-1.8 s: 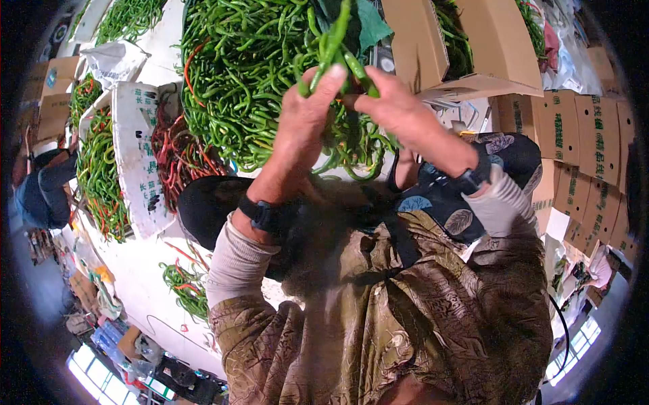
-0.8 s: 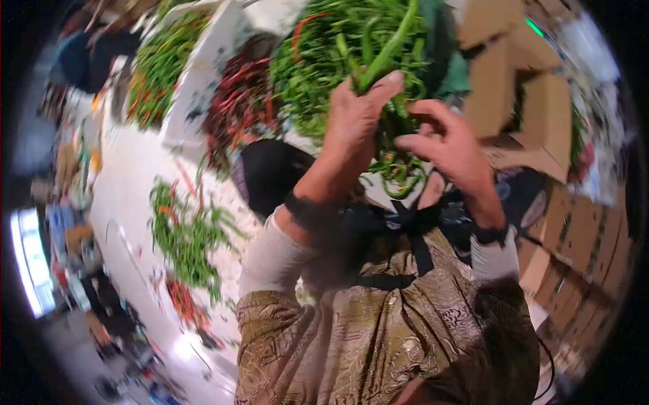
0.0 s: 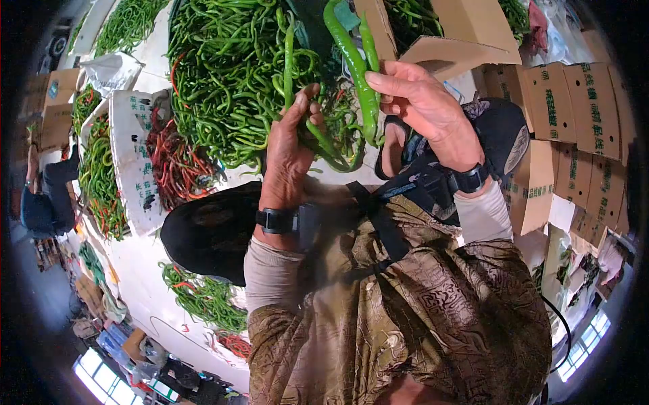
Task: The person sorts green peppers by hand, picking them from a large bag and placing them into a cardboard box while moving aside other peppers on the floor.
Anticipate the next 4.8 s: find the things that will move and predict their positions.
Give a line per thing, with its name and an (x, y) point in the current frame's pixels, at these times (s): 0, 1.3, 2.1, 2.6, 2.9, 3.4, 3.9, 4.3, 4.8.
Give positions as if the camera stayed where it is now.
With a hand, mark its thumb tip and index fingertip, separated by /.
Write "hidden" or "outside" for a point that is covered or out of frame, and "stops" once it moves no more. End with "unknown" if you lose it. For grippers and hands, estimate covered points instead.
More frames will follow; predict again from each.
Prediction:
bunch of long green peppers: (355, 76) (328, 88) (343, 109) (355, 132) (343, 127) (334, 118) (361, 100) (360, 72) (423, 58)
left hand: (300, 95)/(315, 89) (324, 110)/(337, 97) (318, 96)/(334, 97) (318, 97)/(337, 100) (320, 92)/(344, 94) (302, 81)/(337, 86) (248, 94)/(269, 83) (360, 137)/(357, 113) (312, 112)/(324, 105)
right hand: (371, 76)/(358, 79) (370, 94)/(358, 92) (364, 76)/(361, 80) (366, 93)/(365, 100) (335, 127)/(335, 107) (337, 135)/(332, 119) (366, 97)/(348, 83) (364, 82)/(344, 67) outside/(429, 0)

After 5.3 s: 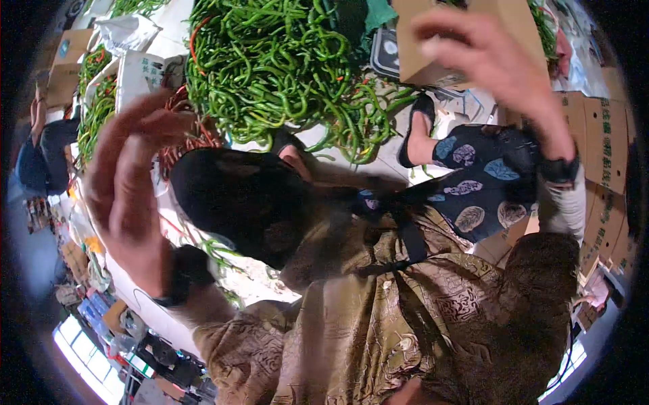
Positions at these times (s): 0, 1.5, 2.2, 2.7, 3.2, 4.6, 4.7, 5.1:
large green bag of peppers: (272, 56) (272, 56) (276, 10) (271, 5) outside outside stops
left hand: (158, 127)/(173, 95) (255, 98)/(256, 87) outside outside (263, 10)/outside (246, 18)/outside (241, 7)/outside (251, 16)/outside
right hand: (433, 47)/(423, 32) (315, 76)/(317, 76) outside outside outside outside outside (275, 1)/outside

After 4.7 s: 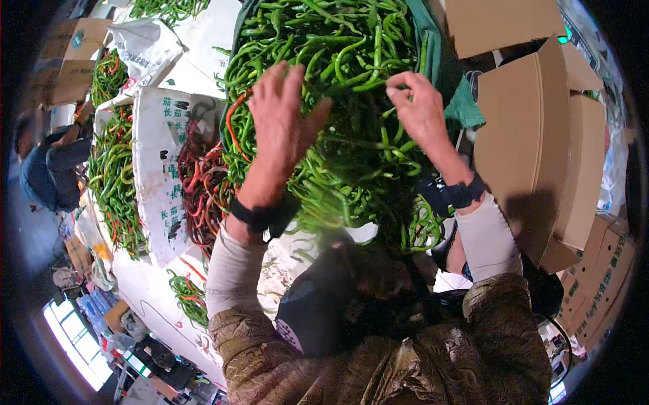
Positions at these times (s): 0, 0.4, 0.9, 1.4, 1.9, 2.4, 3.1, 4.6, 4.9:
bunch of curled green peppers: hidden hidden (325, 121) (305, 92) (327, 146) (326, 141) (340, 156) (321, 154) (330, 143)
left hand: (319, 107)/(300, 67) (327, 115)/(303, 76) (317, 167)/(304, 133) (296, 98)/(289, 92) (306, 193)/(295, 176) (330, 175)/(307, 150) (329, 203)/(317, 171) (304, 183)/(289, 160) (313, 158)/(302, 143)
right hand: (392, 90)/(392, 83) (364, 101)/(357, 86) (371, 158)/(370, 142) (376, 167)/(382, 152) (386, 172)/(393, 134) (397, 177)/(398, 162) (337, 93)/(346, 96) (394, 192)/(403, 179) (393, 184)/(406, 166)

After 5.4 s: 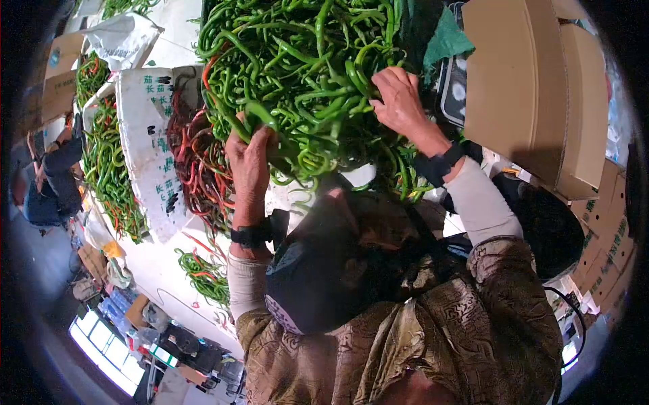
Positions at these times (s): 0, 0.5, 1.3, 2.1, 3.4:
bunch of curled green peppers: (266, 124) (312, 104) (369, 145) (492, 249) (499, 242)
left hand: (266, 124)/(267, 119) (285, 91)/(297, 96) (331, 123)/(337, 85) (477, 254)/(496, 177) (484, 222)/(492, 165)
right hand: (378, 104)/(375, 80) (360, 99)/(358, 80) (430, 182)/(439, 140) (534, 215)/(524, 186) (542, 259)/(522, 239)

